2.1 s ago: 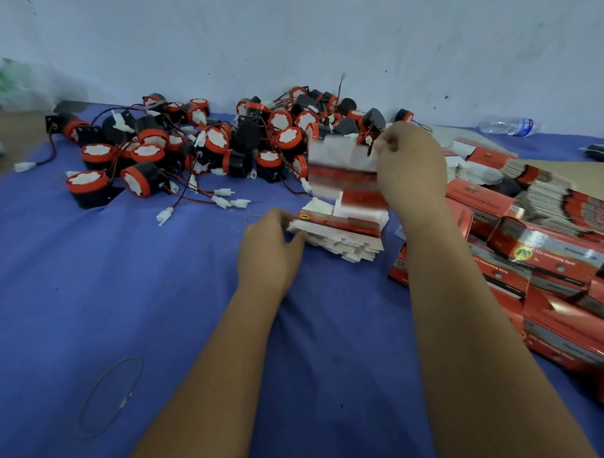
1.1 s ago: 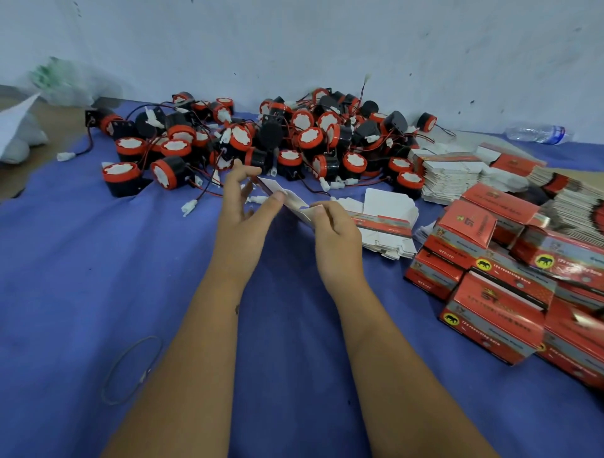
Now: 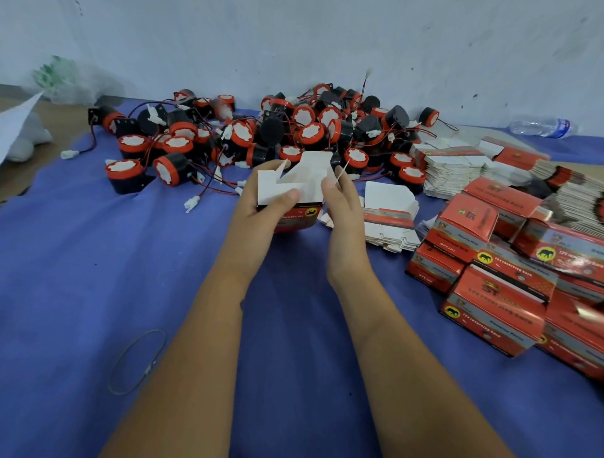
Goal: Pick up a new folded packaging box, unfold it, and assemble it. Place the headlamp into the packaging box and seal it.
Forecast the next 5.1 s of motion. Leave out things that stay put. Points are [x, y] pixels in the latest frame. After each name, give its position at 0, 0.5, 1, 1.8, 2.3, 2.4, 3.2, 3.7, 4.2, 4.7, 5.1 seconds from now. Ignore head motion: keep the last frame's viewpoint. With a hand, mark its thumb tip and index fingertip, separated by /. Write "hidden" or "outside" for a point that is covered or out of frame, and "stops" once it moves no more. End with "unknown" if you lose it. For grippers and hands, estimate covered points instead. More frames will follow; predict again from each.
red packaging box: [297, 196] [301, 214] [304, 215] [304, 223] [305, 217] [305, 218] [272, 210] [263, 212] [292, 206] [285, 193] [288, 214]
red and black headlamp: hidden hidden hidden hidden hidden hidden hidden hidden hidden [226, 163] [235, 204]
left hand: [297, 191]/[292, 161] [296, 193]/[277, 174] [295, 190]/[298, 166] [289, 198]/[308, 197] [292, 208]/[298, 180] [293, 209]/[299, 183] [221, 181]/[259, 184] [225, 186]/[237, 186] [234, 218]/[223, 193] [197, 173]/[205, 165] [187, 192]/[241, 203]
right hand: [324, 181]/[321, 167] [319, 193]/[313, 180] [318, 206]/[322, 176] [322, 205]/[313, 195] [313, 212]/[320, 180] [310, 215]/[316, 185] [299, 212]/[295, 212] [267, 225]/[274, 236] [276, 219]/[288, 245] [273, 219]/[267, 186] [235, 240]/[225, 207]

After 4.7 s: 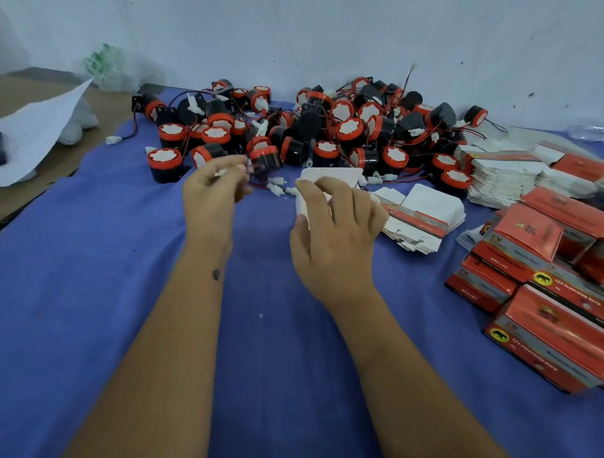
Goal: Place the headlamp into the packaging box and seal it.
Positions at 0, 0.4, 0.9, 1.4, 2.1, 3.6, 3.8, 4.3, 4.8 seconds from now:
red packaging box: [328, 194] [331, 217] [331, 217] [349, 218] [341, 232] [336, 230] stops
red and black headlamp: [264, 157] [273, 201] [344, 192] [360, 193] [332, 220] [327, 219] [325, 217] stops
left hand: [235, 166]/[244, 158] [230, 188]/[281, 201] [281, 151]/[270, 129] [366, 233]/[312, 158] [326, 246]/[333, 200] [333, 221]/[337, 194] [334, 214]/[333, 191] [323, 205]/[318, 186] [330, 214]/[331, 189]
right hand: [309, 218]/[306, 184] [268, 237]/[261, 203] [418, 182]/[398, 183] [435, 188]/[415, 191] [376, 199]/[377, 196] [349, 216]/[346, 215] [348, 211]/[352, 206] [362, 178]/[355, 202] [339, 207]/[344, 191]

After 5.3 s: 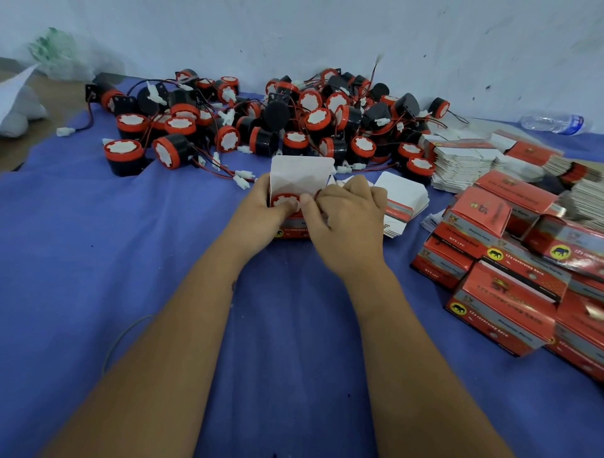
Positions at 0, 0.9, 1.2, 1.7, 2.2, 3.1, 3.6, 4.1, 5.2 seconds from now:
red and black headlamp: [287, 204] [287, 202] [289, 203] [292, 203] [298, 210] hidden hidden hidden hidden
left hand: [296, 196]/[292, 173] [295, 193]/[259, 156] [295, 197]/[289, 171] [280, 174]/[310, 180] [288, 197]/[284, 164] [285, 199]/[287, 197] [289, 210]/[294, 189] [287, 207]/[297, 185] [287, 202]/[298, 178]
right hand: [309, 192]/[318, 222] [310, 197]/[314, 208] [318, 195]/[312, 187] [320, 193]/[324, 161] [315, 198]/[327, 164] [319, 207]/[309, 194] [307, 214]/[309, 205] [301, 211]/[306, 196] [309, 207]/[307, 192]

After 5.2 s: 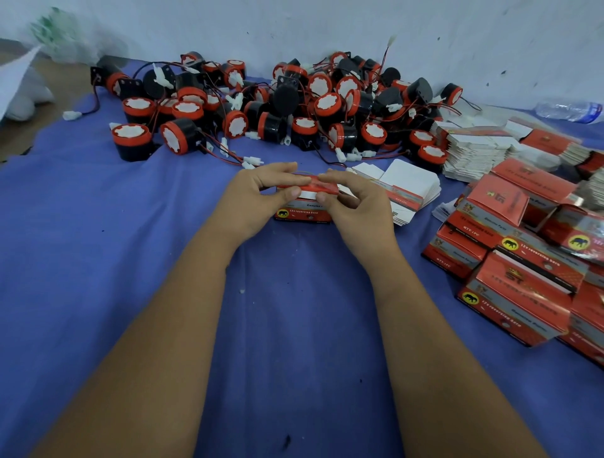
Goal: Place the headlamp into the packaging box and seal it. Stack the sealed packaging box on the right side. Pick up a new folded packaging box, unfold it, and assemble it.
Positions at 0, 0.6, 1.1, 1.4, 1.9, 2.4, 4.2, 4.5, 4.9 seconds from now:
red packaging box: [307, 198] [307, 191] [307, 191] [306, 191] [305, 190] [306, 186] [550, 167] stops
red packaging box: hidden hidden hidden hidden hidden hidden [415, 184] [396, 183] [341, 175]
stack of flat folded boxes: [404, 191] [404, 191] [404, 191] [404, 191] [404, 191] [404, 191] [404, 191] [400, 190] [346, 194]
left hand: [298, 189]/[309, 165] [290, 197]/[298, 170] [287, 195]/[292, 179] [286, 194]/[289, 178] [284, 186]/[290, 178] [287, 197]/[285, 181] [328, 202]/[346, 193] [320, 212]/[334, 200] [316, 174]/[324, 168]
right hand: [320, 195]/[318, 178] [319, 204]/[325, 192] [321, 203]/[325, 191] [323, 201]/[323, 189] [325, 199]/[327, 195] [316, 206]/[323, 195] [359, 173]/[364, 155] [354, 208]/[368, 193] [373, 165]/[369, 173]

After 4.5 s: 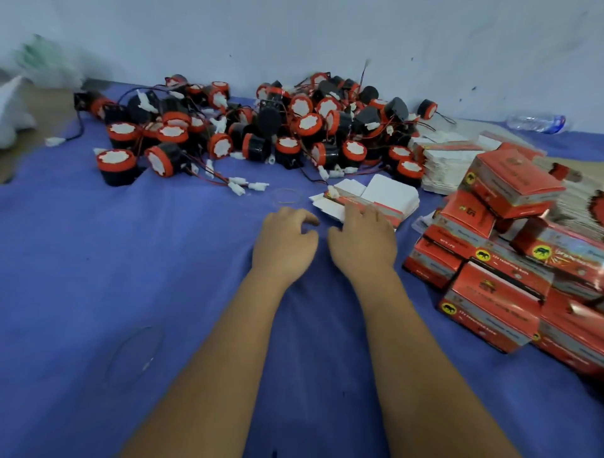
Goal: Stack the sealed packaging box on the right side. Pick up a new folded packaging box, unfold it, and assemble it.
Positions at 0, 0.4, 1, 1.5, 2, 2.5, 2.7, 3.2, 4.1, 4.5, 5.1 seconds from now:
red packaging box: [376, 199] [322, 195] [274, 185] [215, 181] [232, 187] [272, 192] [278, 195] [318, 203] [299, 208] [296, 204] [300, 208]
stack of flat folded boxes: [379, 207] [327, 214] [368, 249] [358, 241] [382, 206] stops
left hand: [304, 230]/[318, 218] [298, 195]/[307, 188] [273, 195]/[278, 196] [204, 196]/[196, 180] [236, 202]/[223, 181] [266, 185]/[255, 155] [284, 183]/[270, 163] [322, 226]/[311, 171] [283, 205]/[282, 172] [284, 196]/[292, 147] [283, 190]/[296, 169]
right hand: [337, 225]/[350, 209] [351, 185]/[349, 193] [305, 196]/[298, 191] [252, 240]/[283, 258] [300, 210]/[309, 198] [297, 201]/[291, 224] [297, 206]/[289, 210] [352, 198]/[344, 205] [323, 196]/[314, 169] [319, 189]/[315, 161] [311, 203]/[312, 175]

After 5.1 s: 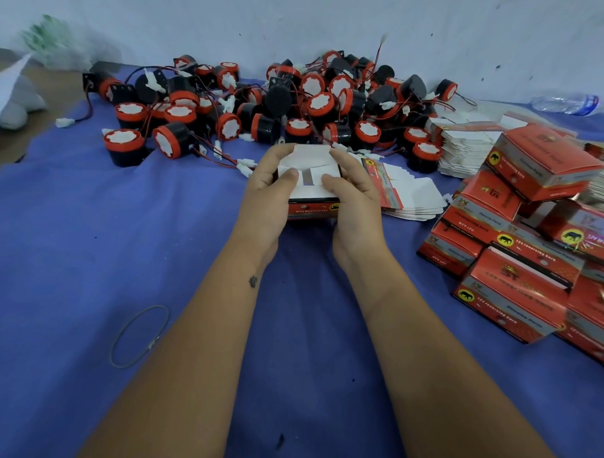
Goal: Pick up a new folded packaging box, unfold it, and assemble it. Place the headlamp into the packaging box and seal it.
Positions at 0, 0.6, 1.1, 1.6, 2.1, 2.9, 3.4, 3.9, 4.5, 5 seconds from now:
red packaging box: [310, 187] [308, 191] [306, 192] [307, 193] [297, 168] [292, 171] [153, 148] [152, 150] [195, 143] [230, 155]
red and black headlamp: [228, 127] [228, 127] [228, 127] [228, 127] [228, 127] [228, 127] [228, 127] [217, 122] [287, 158] [290, 177]
left hand: [292, 169]/[307, 145] [297, 182]/[301, 146] [294, 186]/[305, 153] [280, 167]/[303, 153] [261, 150]/[263, 132] [289, 193]/[266, 176] [187, 154]/[144, 169] [187, 154]/[144, 172] [224, 158]/[176, 159] [249, 170]/[203, 158]
right hand: [321, 183]/[323, 152] [321, 184]/[322, 155] [323, 189]/[316, 166] [336, 177]/[321, 167] [328, 172]/[324, 163] [314, 200]/[309, 208] [273, 183]/[263, 169] [244, 173]/[252, 180] [353, 177]/[359, 146] [292, 185]/[323, 163]

